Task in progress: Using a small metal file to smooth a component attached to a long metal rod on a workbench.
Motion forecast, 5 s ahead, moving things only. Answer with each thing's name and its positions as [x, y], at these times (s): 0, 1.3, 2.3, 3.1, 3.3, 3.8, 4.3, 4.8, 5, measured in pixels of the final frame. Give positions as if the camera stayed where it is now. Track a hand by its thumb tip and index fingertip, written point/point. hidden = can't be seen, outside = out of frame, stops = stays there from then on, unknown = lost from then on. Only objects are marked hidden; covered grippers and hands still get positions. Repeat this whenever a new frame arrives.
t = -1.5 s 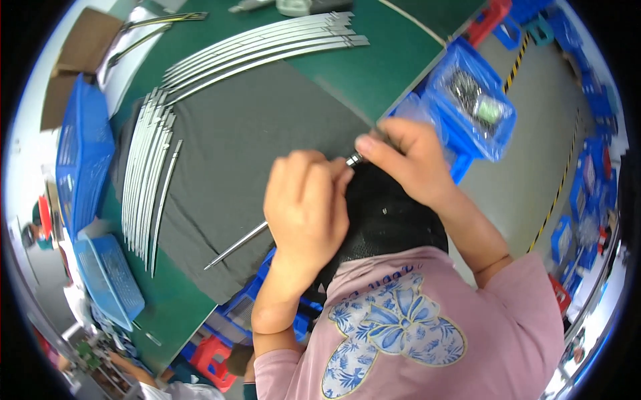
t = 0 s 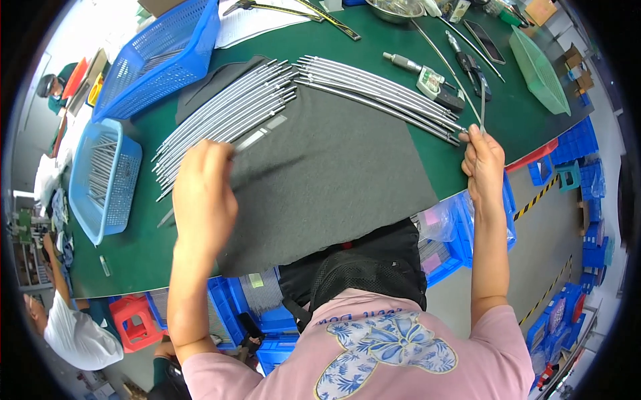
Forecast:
long steel rod with collar: [240, 147] [321, 230] [328, 230] [325, 228] [326, 229] stops
small flat metal file: [483, 112] [406, 207] [406, 231] [403, 194] [408, 216] [410, 230] [407, 210] [399, 195] [405, 220]
left hand: [227, 172]/[232, 158] [394, 210]/[399, 205] [396, 212]/[402, 207] [395, 212]/[400, 208] [395, 211]/[400, 209] [397, 211]/[400, 207] [397, 212]/[400, 210] stops
right hand: [473, 122]/[461, 135] [415, 230]/[407, 243] [405, 248]/[405, 264] [413, 229]/[408, 249] [415, 235]/[411, 254] [413, 246]/[413, 263] [410, 233]/[409, 249] [406, 224]/[404, 243] [407, 235]/[405, 253]

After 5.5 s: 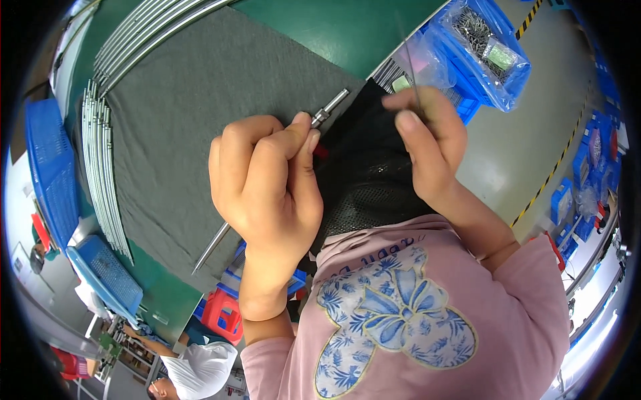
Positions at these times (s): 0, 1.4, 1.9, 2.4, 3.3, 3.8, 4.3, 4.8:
long steel rod with collar: [223, 230] [224, 225] [228, 221] [234, 218] [301, 66] [297, 101] [256, 203] [237, 215]
small flat metal file: [413, 80] [376, 60] [357, 111] [338, 95] hidden hidden [356, 86] [367, 124]
left hand: [310, 132]/[303, 129] [309, 130]/[307, 119] [314, 127]/[312, 120] [321, 128]/[320, 118] [410, 40]/[396, 30] [394, 73]/[386, 63] [341, 137]/[336, 127] [326, 129]/[319, 119]
right hand: [398, 114]/[389, 111] [423, 115]/[398, 72] [414, 169]/[369, 127] [404, 166]/[360, 124] [452, 52]/[433, 21] [447, 60]/[426, 40] [406, 145]/[372, 105] [406, 170]/[376, 133]

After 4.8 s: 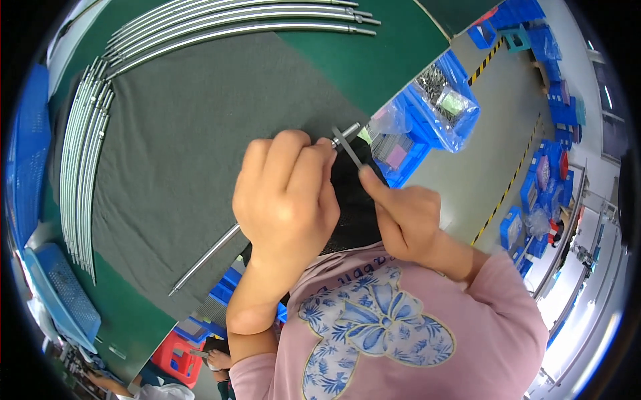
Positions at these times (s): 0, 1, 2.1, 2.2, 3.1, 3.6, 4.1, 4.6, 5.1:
long steel rod with collar: [233, 231] [227, 236] stops
small flat metal file: [354, 157] [325, 128] [309, 107] [324, 129] [308, 110] [311, 128] [385, 97] [390, 131] [395, 118]
left hand: [323, 157]/[324, 146] [313, 156]/[317, 152] [314, 154]/[315, 151] [314, 158]/[315, 155] [315, 157]/[316, 154] [309, 156]/[311, 156] [305, 158]/[302, 157] [304, 161]/[303, 156] [306, 152]/[304, 151]
right hand: [382, 197]/[364, 163] [341, 175]/[327, 148] [341, 160]/[321, 123] [347, 173]/[332, 140] [350, 170]/[329, 132] [355, 174]/[329, 139] [378, 143]/[379, 113] [341, 141]/[353, 146] [362, 131]/[372, 135]

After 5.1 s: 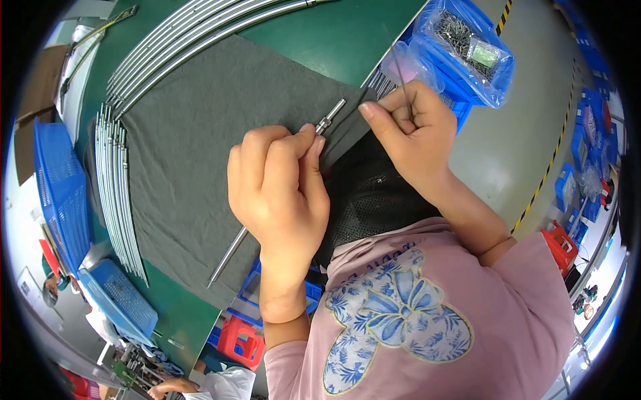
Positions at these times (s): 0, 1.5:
small flat metal file: [403, 82] [313, 107]
right hand: [370, 103]/[382, 106] [349, 141]/[349, 148]

